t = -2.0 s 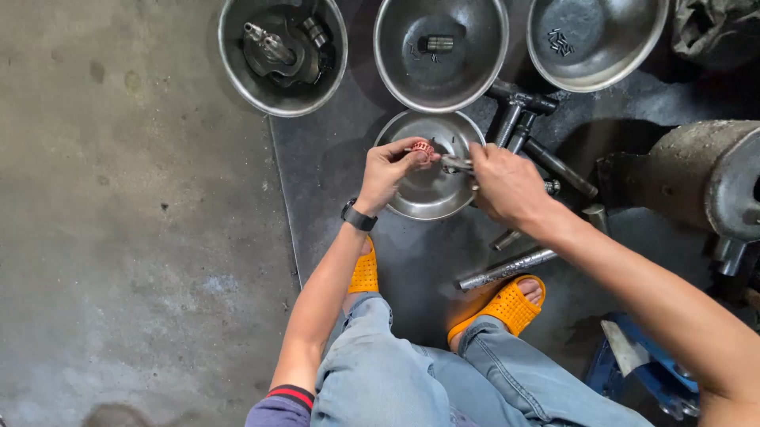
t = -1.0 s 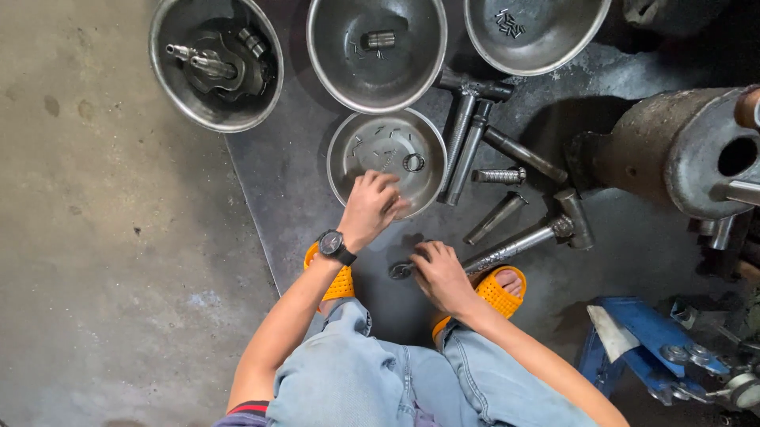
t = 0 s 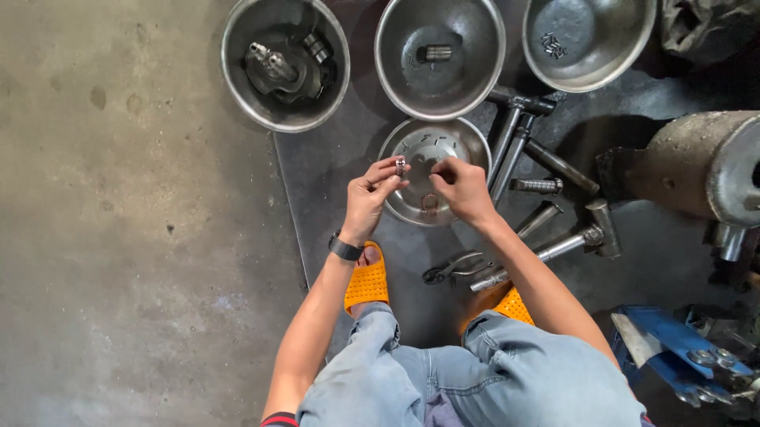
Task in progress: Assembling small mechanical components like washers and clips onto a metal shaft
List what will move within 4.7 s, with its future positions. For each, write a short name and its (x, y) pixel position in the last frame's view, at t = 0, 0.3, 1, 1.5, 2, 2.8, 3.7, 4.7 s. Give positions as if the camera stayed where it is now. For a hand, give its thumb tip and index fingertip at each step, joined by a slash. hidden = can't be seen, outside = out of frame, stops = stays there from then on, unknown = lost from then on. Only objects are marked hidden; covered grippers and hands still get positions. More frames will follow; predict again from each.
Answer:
slotted metal bearing cage: (400, 167) (419, 167) (416, 173) (413, 181) (418, 163) (412, 161) (426, 167) (415, 166)
left hand: (400, 177)/(401, 166) (419, 179)/(420, 167) (416, 179)/(422, 175) (413, 191)/(419, 188) (421, 170)/(421, 165) (415, 169)/(415, 162) (428, 180)/(430, 170) (423, 178)/(420, 165)
right hand: (433, 179)/(434, 172) (427, 176)/(428, 164) (469, 155)/(468, 152) (459, 154)/(458, 156) (443, 165)/(445, 156) (439, 165)/(444, 159) (426, 174)/(433, 161) (424, 170)/(421, 160)

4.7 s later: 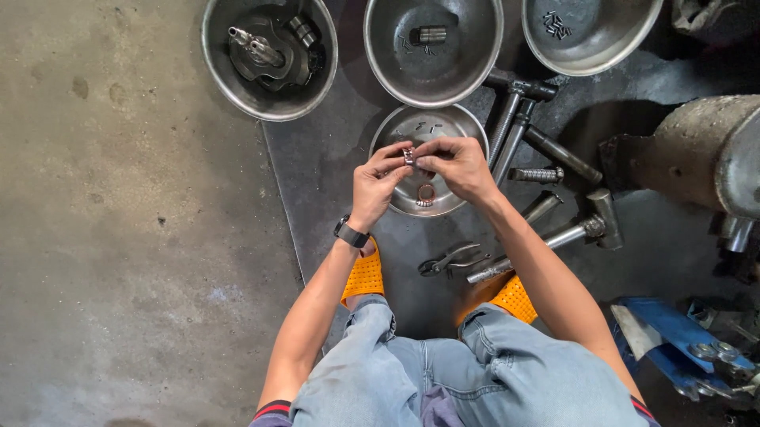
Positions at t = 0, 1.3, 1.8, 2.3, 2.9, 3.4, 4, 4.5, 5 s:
metal pliers: (448, 261) (449, 168) (441, 160) (435, 164) (444, 251) (427, 259) stops
slotted metal bearing cage: (408, 157) (417, 150) (422, 149) (418, 154) (411, 155) (406, 155) (412, 164) (410, 156) (421, 170)
left hand: (415, 169)/(411, 155) (412, 153)/(419, 154) (419, 152)/(425, 151) (411, 154)/(419, 155) (447, 158)/(434, 145) (405, 155)/(400, 153) (422, 175)/(408, 152) (411, 159)/(410, 145) (425, 176)/(419, 158)
right hand: (416, 161)/(413, 150) (461, 190)/(465, 179) (453, 175)/(458, 167) (446, 186)/(452, 181) (455, 265)/(461, 256) (441, 184)/(438, 178) (423, 167)/(419, 163) (440, 159)/(439, 152) (421, 168)/(424, 165)

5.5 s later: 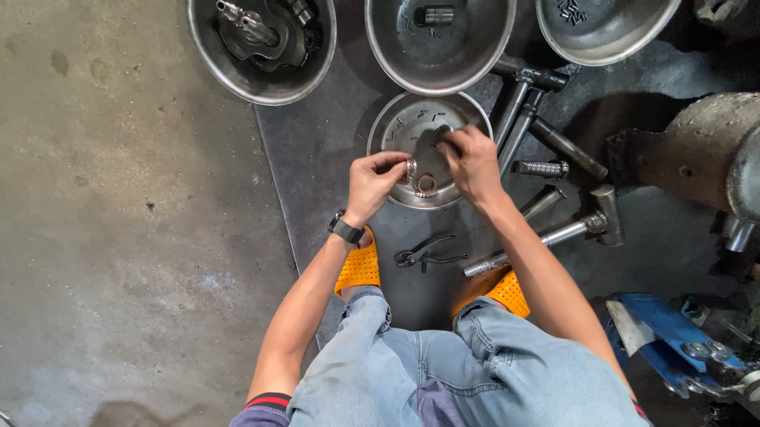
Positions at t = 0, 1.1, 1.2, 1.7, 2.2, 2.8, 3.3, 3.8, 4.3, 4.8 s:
metal pliers: (423, 253) (423, 253) (423, 253) (422, 256) (453, 153) (446, 159) (439, 232) (435, 255) stops
slotted metal bearing cage: (411, 170) (418, 167) (415, 166) (406, 160) (422, 154) (424, 160) (408, 158) (407, 157) (407, 152) (406, 163)
left hand: (409, 164)/(410, 155) (417, 162)/(416, 152) (417, 162)/(417, 154) (407, 154)/(408, 148) (427, 150)/(429, 141) (423, 154)/(424, 143) (413, 153)/(412, 144) (405, 150)/(409, 142) (402, 148)/(407, 137) (405, 154)/(410, 145)
right hand: (441, 146)/(443, 142) (418, 165)/(425, 153) (424, 162)/(430, 156) (442, 269)/(437, 254) (469, 165)/(473, 148) (464, 170)/(466, 143) (461, 234)/(458, 226) (443, 151)/(444, 147) (430, 146)/(427, 139) (412, 152)/(421, 143)

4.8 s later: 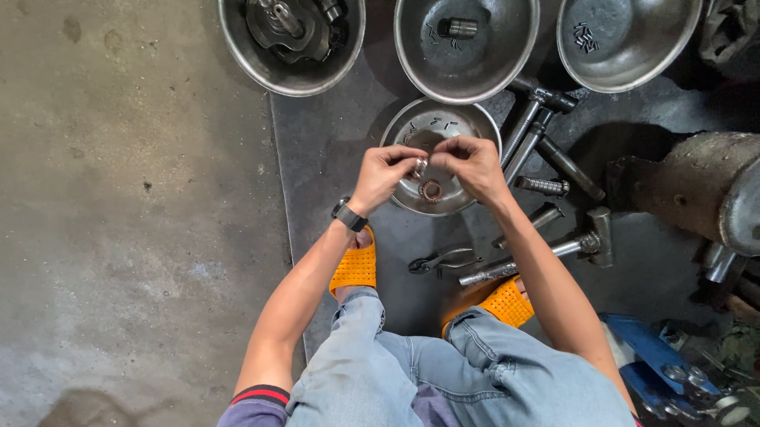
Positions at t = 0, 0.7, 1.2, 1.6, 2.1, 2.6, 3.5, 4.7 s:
metal pliers: (437, 260) (437, 260) (437, 260) (431, 265) (461, 185) (461, 177) stops
slotted metal bearing cage: (419, 167) (412, 157) (423, 169) (422, 163) (428, 169) (438, 175) stops
left hand: (419, 158)/(425, 150) (414, 152)/(415, 143) (425, 165)/(425, 155) (422, 157)/(423, 150) (435, 165)/(437, 159) (442, 169)/(445, 160) (444, 169)/(446, 160) (439, 171)/(438, 160)
right hand: (426, 157)/(435, 149) (435, 153)/(431, 143) (430, 163)/(445, 153) (452, 269)/(442, 254) (467, 204)/(477, 180) (475, 192)/(481, 163) (478, 197)/(481, 184) (472, 195)/(476, 186)

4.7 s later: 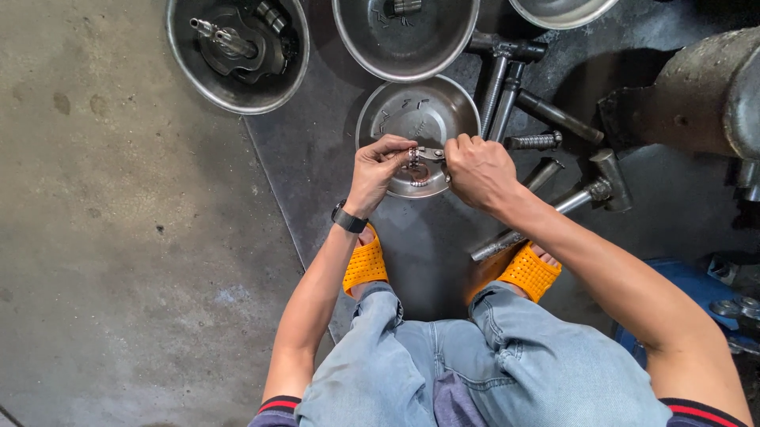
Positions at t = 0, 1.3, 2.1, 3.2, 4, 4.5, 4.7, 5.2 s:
metal pliers: (433, 154) (444, 230) (450, 226) (450, 226) (450, 226) (450, 226) (459, 167) (434, 144)
slotted metal bearing cage: (412, 157) (398, 150) (397, 137) (392, 140) (405, 144) (397, 143) (401, 144) (408, 148)
left hand: (415, 151)/(411, 141) (399, 146)/(400, 135) (393, 132)/(398, 122) (390, 134)/(391, 125) (403, 136)/(406, 130) (398, 134)/(398, 128) (403, 135)/(405, 129) (412, 141)/(412, 132)
right hand: (458, 167)/(460, 158) (461, 231)/(456, 217) (422, 126)/(419, 119) (427, 130)/(435, 120) (428, 170)/(431, 167) (452, 243)/(462, 229) (463, 180)/(461, 156) (452, 153)/(450, 114)

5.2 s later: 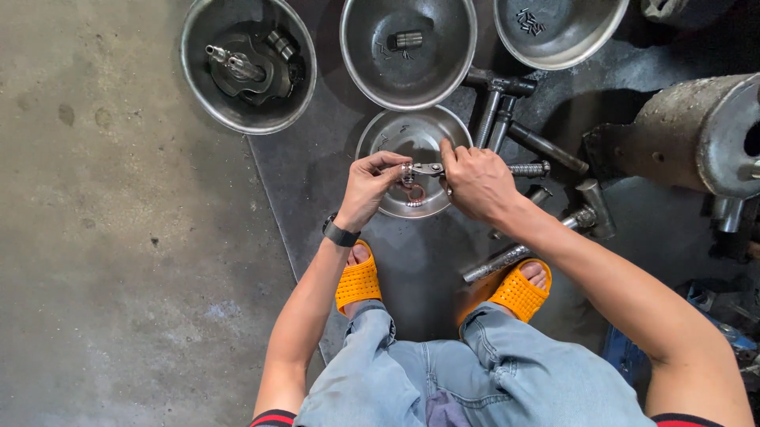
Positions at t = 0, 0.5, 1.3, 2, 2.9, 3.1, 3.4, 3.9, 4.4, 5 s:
metal pliers: (431, 170) (435, 172) (427, 251) (427, 251) (427, 251) (427, 251) (427, 251) (427, 251) (427, 251) (431, 259)
slotted metal bearing cage: (407, 173) (415, 175) (386, 172) (384, 170) (389, 169) (398, 172) (385, 168) (386, 168) (404, 172) (388, 167)
left hand: (412, 167)/(411, 158) (413, 169)/(414, 160) (389, 165)/(392, 157) (388, 160)/(387, 154) (387, 162)/(390, 152) (393, 168)/(394, 158) (383, 161)/(383, 151) (385, 161)/(386, 154) (398, 169)/(398, 160) (387, 161)/(389, 154)
right hand: (448, 179)/(447, 142) (452, 190)/(457, 173) (417, 193)/(415, 192) (435, 133)/(439, 131) (395, 164)/(394, 152) (393, 167)/(398, 158) (418, 136)/(419, 132) (408, 158)/(406, 153) (399, 167)/(404, 159) (449, 272)/(451, 256)

